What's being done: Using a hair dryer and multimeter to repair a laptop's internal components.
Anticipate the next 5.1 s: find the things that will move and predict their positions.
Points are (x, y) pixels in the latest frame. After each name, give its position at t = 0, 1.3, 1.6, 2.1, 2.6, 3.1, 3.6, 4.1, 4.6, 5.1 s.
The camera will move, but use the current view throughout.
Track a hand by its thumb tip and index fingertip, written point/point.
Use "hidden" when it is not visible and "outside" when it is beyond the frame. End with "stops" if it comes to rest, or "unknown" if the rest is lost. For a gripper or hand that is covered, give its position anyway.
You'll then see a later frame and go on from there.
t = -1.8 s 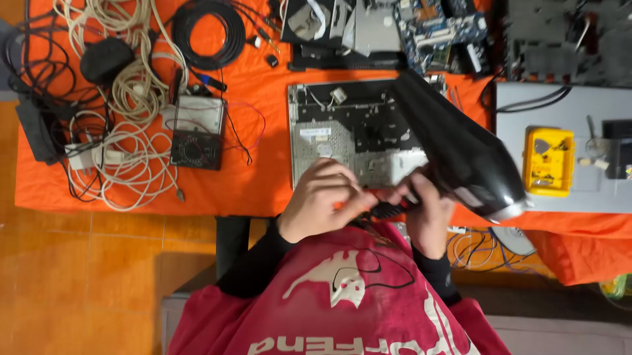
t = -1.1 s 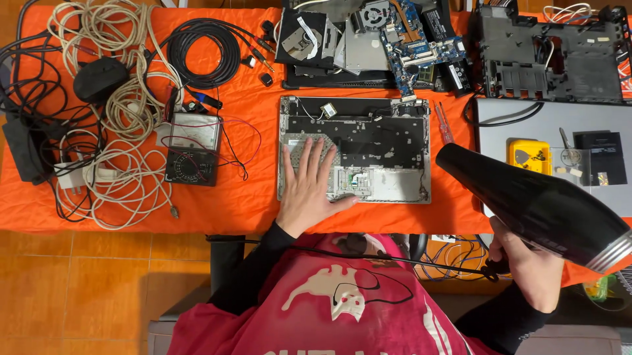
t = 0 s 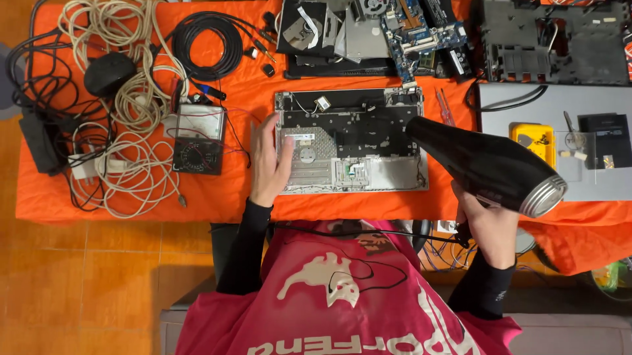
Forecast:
black hair dryer: (489, 168) (472, 156) (471, 153) (472, 160) (474, 151) (477, 146) (469, 151) (469, 143) (479, 144) (475, 143)
left hand: (289, 138)/(277, 116) (300, 147)/(288, 121) (300, 147)/(288, 121) (310, 143)/(298, 128) (400, 351)/(440, 336) (387, 354)/(452, 326) (386, 344)/(413, 350) outside/(527, 350) (395, 333)/(435, 335) (306, 351)/outside
right hand: (456, 187)/(459, 189) (442, 176)/(446, 177) (442, 173)/(448, 171) (441, 178)/(444, 178) (425, 172)/(429, 175) (423, 175)/(428, 177) (426, 169)/(434, 169) (438, 167)/(442, 178) (447, 167)/(452, 169) (445, 164)/(448, 167)

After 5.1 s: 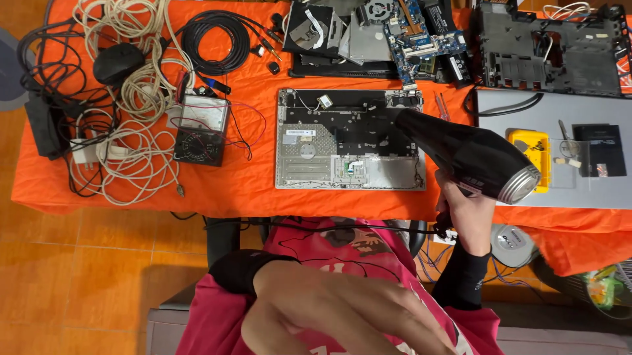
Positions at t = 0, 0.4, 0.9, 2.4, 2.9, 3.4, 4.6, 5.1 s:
black hair dryer: (470, 157) (476, 162) (476, 163) (494, 182) (505, 198) (481, 206) (447, 188) (438, 193)
left hand: (305, 347)/outside (304, 342)/outside outside outside/(373, 320) (330, 318)/(334, 313) (302, 303)/(300, 296) (294, 143)/(287, 125) (294, 144)/(294, 126)
right hand: (441, 176)/(444, 179) (445, 179)/(450, 182) (444, 181)/(448, 183) (463, 201)/(470, 207) (474, 217)/(481, 227) (463, 228)/(469, 224) (432, 213)/(432, 204) (421, 218)/(421, 207)

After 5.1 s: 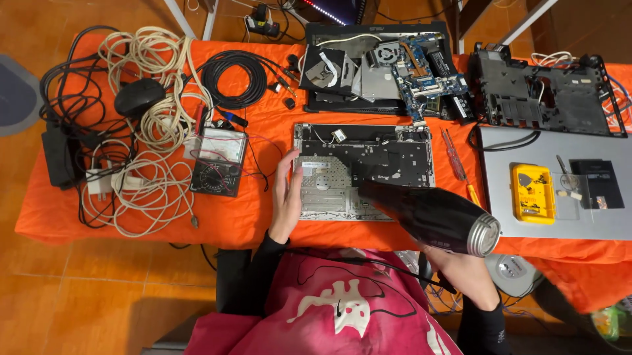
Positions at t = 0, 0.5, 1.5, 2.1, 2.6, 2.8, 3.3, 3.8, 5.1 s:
black hair dryer: (434, 217) (429, 215) (425, 214) (428, 216) (425, 215) (430, 213) (432, 211) (433, 210) (455, 212)
right hand: (420, 242)/(419, 231) (413, 238)/(418, 245) (408, 235)/(412, 234) (412, 240)/(413, 231) (411, 239)/(414, 233) (411, 235)/(414, 224) (414, 234)/(411, 222) (412, 231)/(413, 222) (432, 236)/(438, 240)

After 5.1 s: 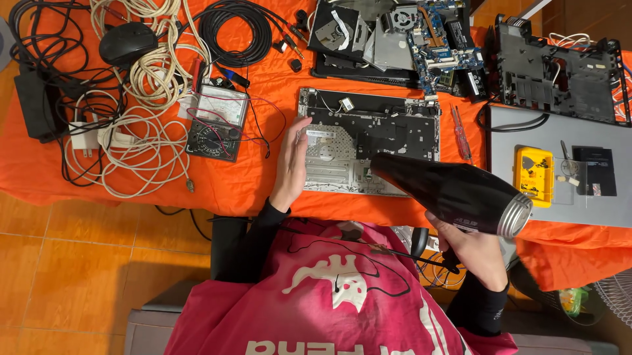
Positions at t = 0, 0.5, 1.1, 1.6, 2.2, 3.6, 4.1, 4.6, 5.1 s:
black hair dryer: (456, 194) (448, 199) (442, 199) (409, 198) (375, 149) (365, 106) (365, 111) (382, 121) (408, 132)
left hand: (300, 135)/(310, 120) (304, 136)/(310, 120) (296, 134)/(305, 115) (285, 131)/(297, 114) (280, 139)/(290, 122) (274, 142)/(289, 127) (275, 142)/(286, 127) (280, 139)/(288, 123) (287, 130)/(290, 118)
right hand: (432, 217)/(437, 222) (427, 221)/(429, 223) (419, 223)/(421, 203) (408, 232)/(407, 207) (366, 180)/(359, 157) (346, 135)/(348, 132) (349, 139)/(351, 131) (367, 153)/(364, 142) (397, 159)/(394, 146)

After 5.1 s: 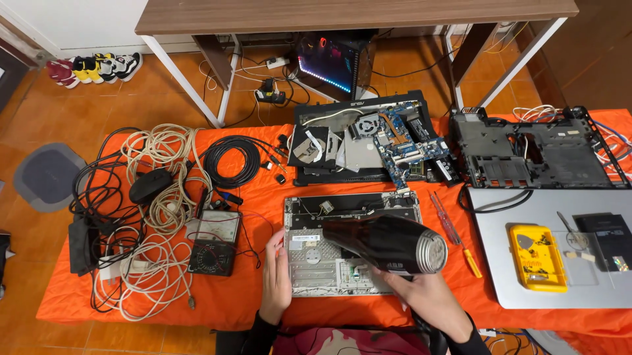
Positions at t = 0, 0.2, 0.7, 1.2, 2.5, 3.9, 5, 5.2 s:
black hair dryer: (388, 244) (398, 245) (408, 261) (446, 271) (456, 269) (485, 256) (485, 251) (478, 250)
left hand: (277, 249)/(282, 232) (282, 248)/(288, 230) (285, 245)/(289, 228) (289, 243)/(286, 227) (291, 246)/(290, 229) (294, 241)/(293, 228) (296, 238)/(293, 222) (300, 242)/(296, 225)
right hand: (382, 273)/(376, 260) (394, 276)/(384, 269) (408, 293)/(399, 284) (429, 299)/(427, 278) (433, 292)/(437, 295) (461, 279)/(466, 286) (457, 272)/(463, 282) (451, 269)/(456, 277)

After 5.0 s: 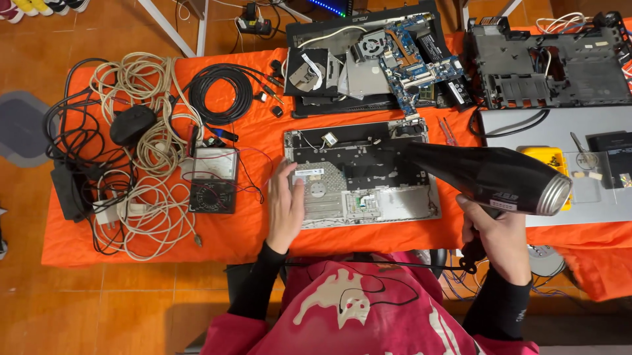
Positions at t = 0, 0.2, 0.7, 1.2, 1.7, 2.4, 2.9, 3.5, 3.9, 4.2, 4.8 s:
black hair dryer: (491, 177) (484, 177) (482, 180) (489, 183) (487, 191) (471, 194) (481, 191) (488, 195) (493, 190) (495, 193) (496, 186)
left hand: (299, 180)/(294, 165) (303, 184)/(298, 168) (309, 189)/(301, 172) (306, 186)/(300, 169) (306, 186)/(299, 168) (309, 186)/(302, 169) stops
right hand: (461, 200)/(467, 209) (456, 198)/(461, 204) (456, 203)/(460, 211) (462, 206)/(467, 215) (456, 212)/(461, 221) (443, 215)/(445, 214) (450, 213)/(454, 218) (458, 216)/(463, 224) (459, 211)/(464, 217) (460, 212)/(468, 218) (462, 206)/(467, 209)

